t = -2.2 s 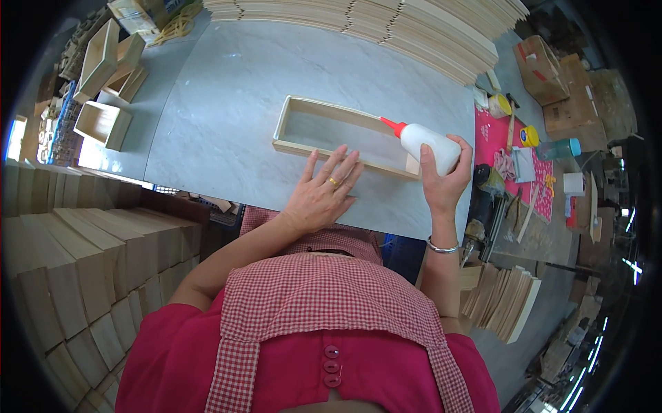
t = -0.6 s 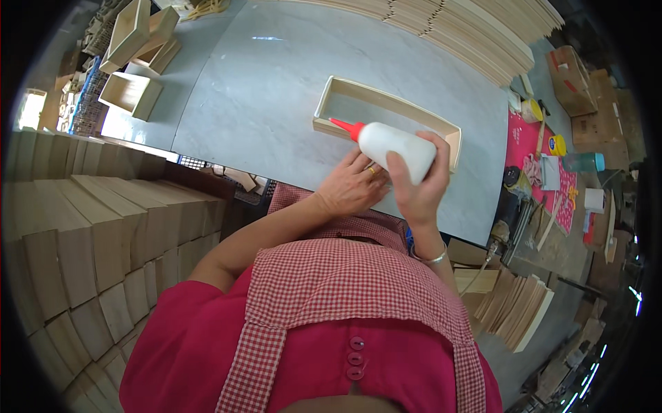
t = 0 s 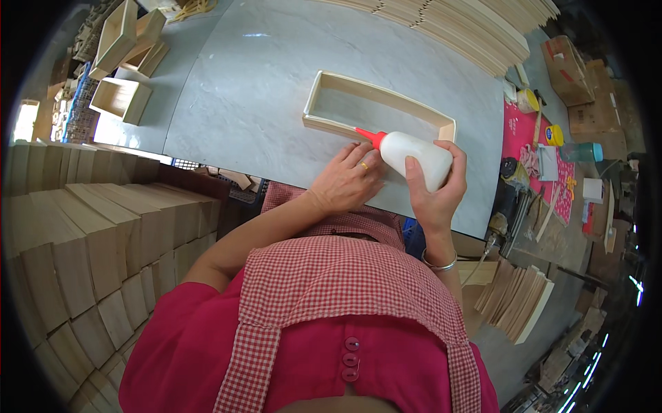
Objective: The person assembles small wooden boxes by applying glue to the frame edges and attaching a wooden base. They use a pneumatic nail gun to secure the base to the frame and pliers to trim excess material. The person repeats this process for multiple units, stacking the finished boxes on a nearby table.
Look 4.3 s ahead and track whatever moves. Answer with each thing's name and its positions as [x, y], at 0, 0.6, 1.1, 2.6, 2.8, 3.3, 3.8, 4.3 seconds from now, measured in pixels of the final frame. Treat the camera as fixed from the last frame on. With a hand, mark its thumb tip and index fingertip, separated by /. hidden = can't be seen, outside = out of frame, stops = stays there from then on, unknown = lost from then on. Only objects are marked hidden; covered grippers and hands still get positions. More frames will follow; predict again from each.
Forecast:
rectangular wooden box frame: [379, 114] [378, 117] [379, 117] [395, 129] [399, 129] [367, 143] [391, 144] [385, 145]
white glue bottle with red nozzle: [412, 157] [463, 192] [483, 206] [514, 125] stops
thin wooden base panel: hidden hidden hidden hidden hidden [480, 256] [480, 256] [477, 271]
left hand: [380, 187]/[383, 166] [375, 183]/[384, 161] [375, 184]/[382, 161] [390, 154]/[412, 127] [391, 154]/[419, 128] [325, 160]/[361, 136] [343, 159]/[375, 127] [335, 107]/[329, 114]
right hand: [407, 159]/[438, 143] [463, 193]/[486, 186] [484, 206]/[504, 204] [414, 179]/[419, 155] [428, 170]/[430, 148] [520, 151]/[523, 156] [548, 210]/[544, 211] [454, 256]/[459, 281]

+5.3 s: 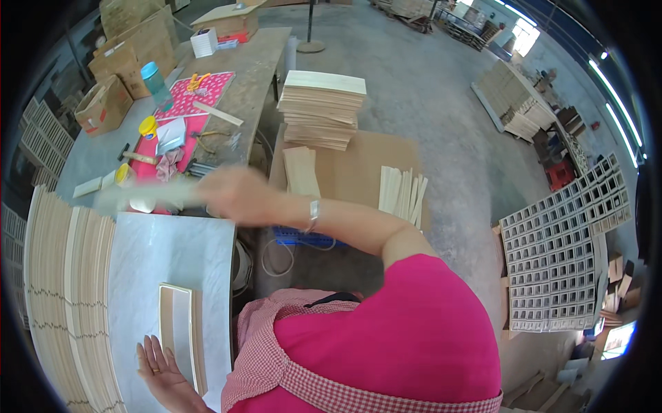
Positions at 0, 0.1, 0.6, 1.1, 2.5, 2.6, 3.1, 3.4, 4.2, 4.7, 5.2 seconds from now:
thin wooden base panel: [155, 194] [144, 281] [174, 339] [166, 355] [191, 333] [191, 333] [194, 331] [210, 329] [214, 334] [197, 336] [194, 335]
left hand: [136, 366]/[139, 343] [126, 372]/[138, 342] [171, 401]/[166, 388] [190, 405]/[185, 403] [207, 393]/[202, 395] [207, 394]/[202, 396] [208, 396]/[204, 398] [211, 398]/[208, 402] [213, 401]/[207, 403] [209, 401]/[205, 402] [210, 402]/[207, 408]
right hand: [212, 207]/[200, 197] [189, 261]/[177, 258] [193, 302]/[152, 293] [186, 301]/[145, 303] [199, 300]/[160, 302] [200, 303]/[161, 304] [202, 313]/[171, 298] [196, 256]/[172, 246] [176, 245]/[174, 242] [202, 288]/[204, 283] [196, 281]/[201, 276]

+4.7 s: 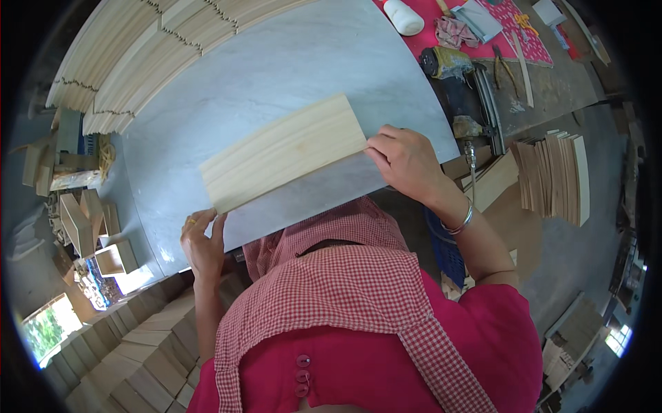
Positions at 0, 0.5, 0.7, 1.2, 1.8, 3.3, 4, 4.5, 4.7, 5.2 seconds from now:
thin wooden base panel: [284, 151] [290, 141] [296, 137] [289, 139] [285, 144] [285, 146] stops
yellow pneumatic nail gun: [462, 91] [462, 91] [462, 91] [462, 91] [457, 86] [430, 142] [414, 116] [398, 85] [388, 76] [386, 80]
left hand: [221, 216]/[215, 212] [221, 219]/[209, 218] [266, 184]/[247, 166] [339, 152]/[321, 128] [339, 149]/[320, 127] [350, 139]/[330, 117] [353, 144]/[336, 113] stops
right hand: [370, 152]/[378, 152] [375, 139]/[384, 143] [365, 102]/[367, 100] [339, 95]/[345, 93] [453, 93]/[467, 77] [417, 158]/[435, 149] [403, 132]/[420, 134] [390, 101]/[412, 101] [377, 91]/[402, 91] [375, 96]/[401, 102]

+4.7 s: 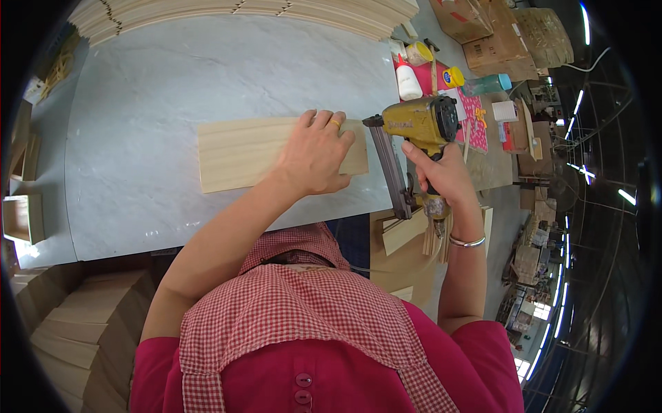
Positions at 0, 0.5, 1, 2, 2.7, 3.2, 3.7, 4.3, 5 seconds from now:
rectangular wooden box frame: hidden hidden hidden hidden [298, 150] [285, 146] [287, 142] [299, 139] [300, 142]
thin wooden base panel: [283, 152] [284, 153] [283, 150] [307, 136] [303, 136] [290, 134] [292, 132] [304, 130] [306, 134]
yellow pneumatic nail gun: [417, 139] [414, 141] [414, 165] [396, 175] [336, 202] [316, 171] [300, 157] [296, 112] [297, 111]
left hand: [345, 172]/[343, 136] [345, 171]/[344, 138] [231, 179]/[229, 146] [264, 175]/[254, 145] [261, 180]/[249, 148] [231, 184]/[218, 143] [238, 174]/[210, 148] [267, 169]/[229, 150] [269, 171]/[232, 157]
right hand: [402, 145]/[410, 150] [398, 147]/[406, 157] [403, 172]/[411, 179] [380, 185]/[391, 190] [327, 221]/[334, 202] [314, 190]/[326, 173] [310, 179]/[320, 156] [303, 132]/[319, 124] [304, 131]/[322, 129]

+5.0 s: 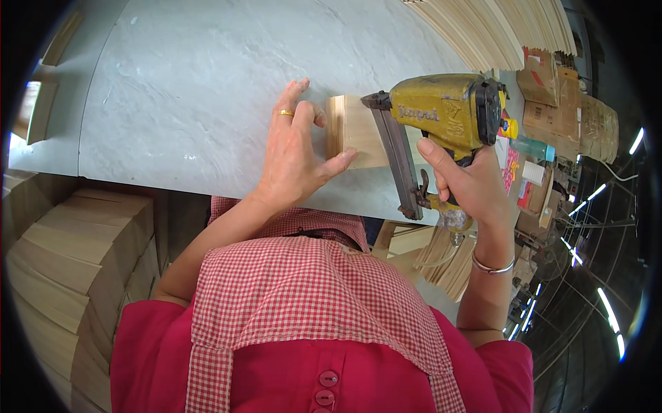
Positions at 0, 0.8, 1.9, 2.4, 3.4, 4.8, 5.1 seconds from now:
yellow pneumatic nail gun: [437, 128] [472, 212] [468, 217] [462, 209] [463, 206] [458, 203] [466, 208]
left hand: [346, 152]/[317, 122] [418, 244]/[427, 218] [409, 254]/[389, 238] [413, 243]/[395, 242] [414, 255]/[398, 237] [381, 249]/[388, 220] [386, 252]/[396, 231]
right hand: [420, 142]/[426, 143] [463, 215]/[455, 218] [479, 214]/[466, 213] [496, 166]/[495, 167] [464, 189]/[469, 184] [456, 205]/[455, 210] [460, 204]/[458, 202]

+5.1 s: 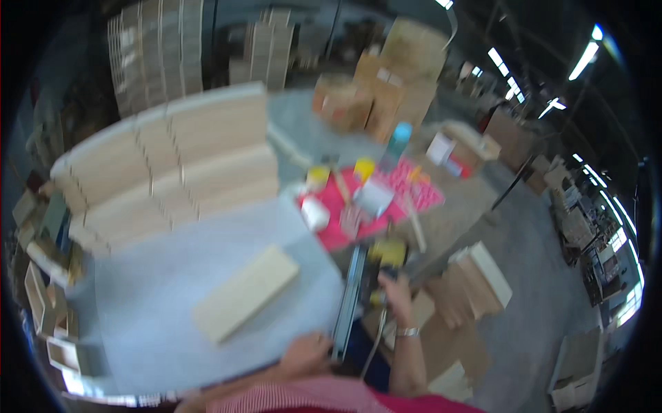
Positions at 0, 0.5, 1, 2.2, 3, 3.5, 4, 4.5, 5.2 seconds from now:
rectangular wooden box frame: [251, 295] [251, 295] [252, 293] [245, 300] [248, 299] [250, 299] [246, 300] [235, 294] [177, 312]
thin wooden base panel: [246, 293] [246, 293] [251, 288] [244, 293] [232, 302] [252, 295] [248, 297] [224, 278] [178, 312]
yellow pneumatic nail gun: [379, 271] [357, 257] [267, 304] [223, 286] [234, 254] [265, 248] [265, 246] [364, 227] [376, 253]
left hand: [337, 364]/[330, 345] [304, 344]/[295, 329] [217, 329]/[198, 320] [220, 319]/[199, 316] [223, 314]/[199, 305] [261, 311]/[249, 285] [262, 311]/[249, 287] [229, 302]/[220, 278] [224, 359]/[204, 339]
right hand: [380, 271]/[382, 269] [354, 286]/[362, 277] [267, 323]/[269, 309] [223, 305]/[229, 290] [235, 271]/[244, 256] [261, 263]/[274, 256] [262, 262]/[274, 255] [366, 249]/[371, 232] [346, 257]/[350, 245]

